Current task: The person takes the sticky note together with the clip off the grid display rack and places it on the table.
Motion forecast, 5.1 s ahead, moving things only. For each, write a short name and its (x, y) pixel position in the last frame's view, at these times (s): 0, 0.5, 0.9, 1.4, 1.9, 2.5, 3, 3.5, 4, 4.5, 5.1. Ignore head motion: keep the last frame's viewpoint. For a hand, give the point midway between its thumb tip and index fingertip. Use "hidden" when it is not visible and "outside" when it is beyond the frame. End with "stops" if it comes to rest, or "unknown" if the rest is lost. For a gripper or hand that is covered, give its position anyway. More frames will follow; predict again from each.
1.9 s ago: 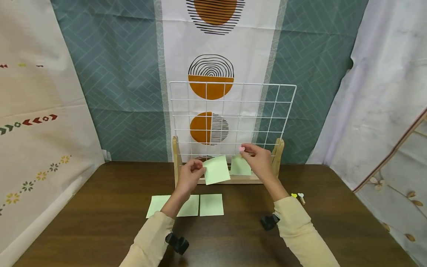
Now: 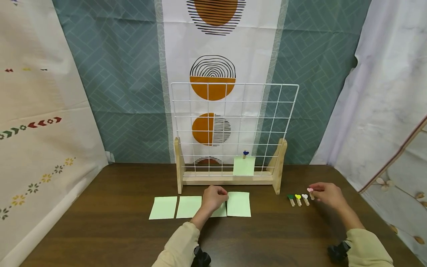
blue heart wooden clip: (246, 154) (246, 154) (246, 154) (246, 154) (246, 154) (246, 154) (246, 154) (245, 154) (245, 154) (248, 151) (257, 155)
left hand: (226, 197) (226, 198) (224, 197) (220, 190) (220, 175) (228, 166) (231, 165) (233, 164) (234, 163) (235, 163) (230, 171)
right hand: (310, 190) (312, 197) (312, 195) (304, 186) (281, 172) (256, 156) (244, 150) (243, 151) (243, 150) (246, 148) (254, 154)

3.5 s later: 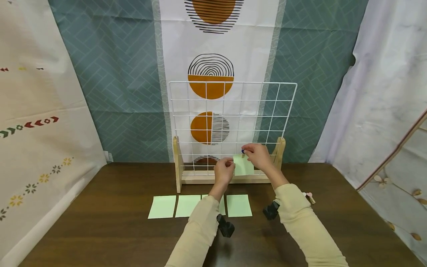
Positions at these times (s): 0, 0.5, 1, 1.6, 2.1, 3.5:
light green sticky note: (244, 165) (243, 164) (243, 167) (241, 172) (245, 187) (266, 204)
blue heart wooden clip: (244, 153) (243, 153) (246, 150) (255, 154) (272, 162) (319, 196)
left hand: (232, 163) (232, 162) (233, 162) (229, 170) (233, 180) (255, 199)
right hand: (241, 149) (241, 149) (244, 147) (253, 153) (270, 160) (318, 193)

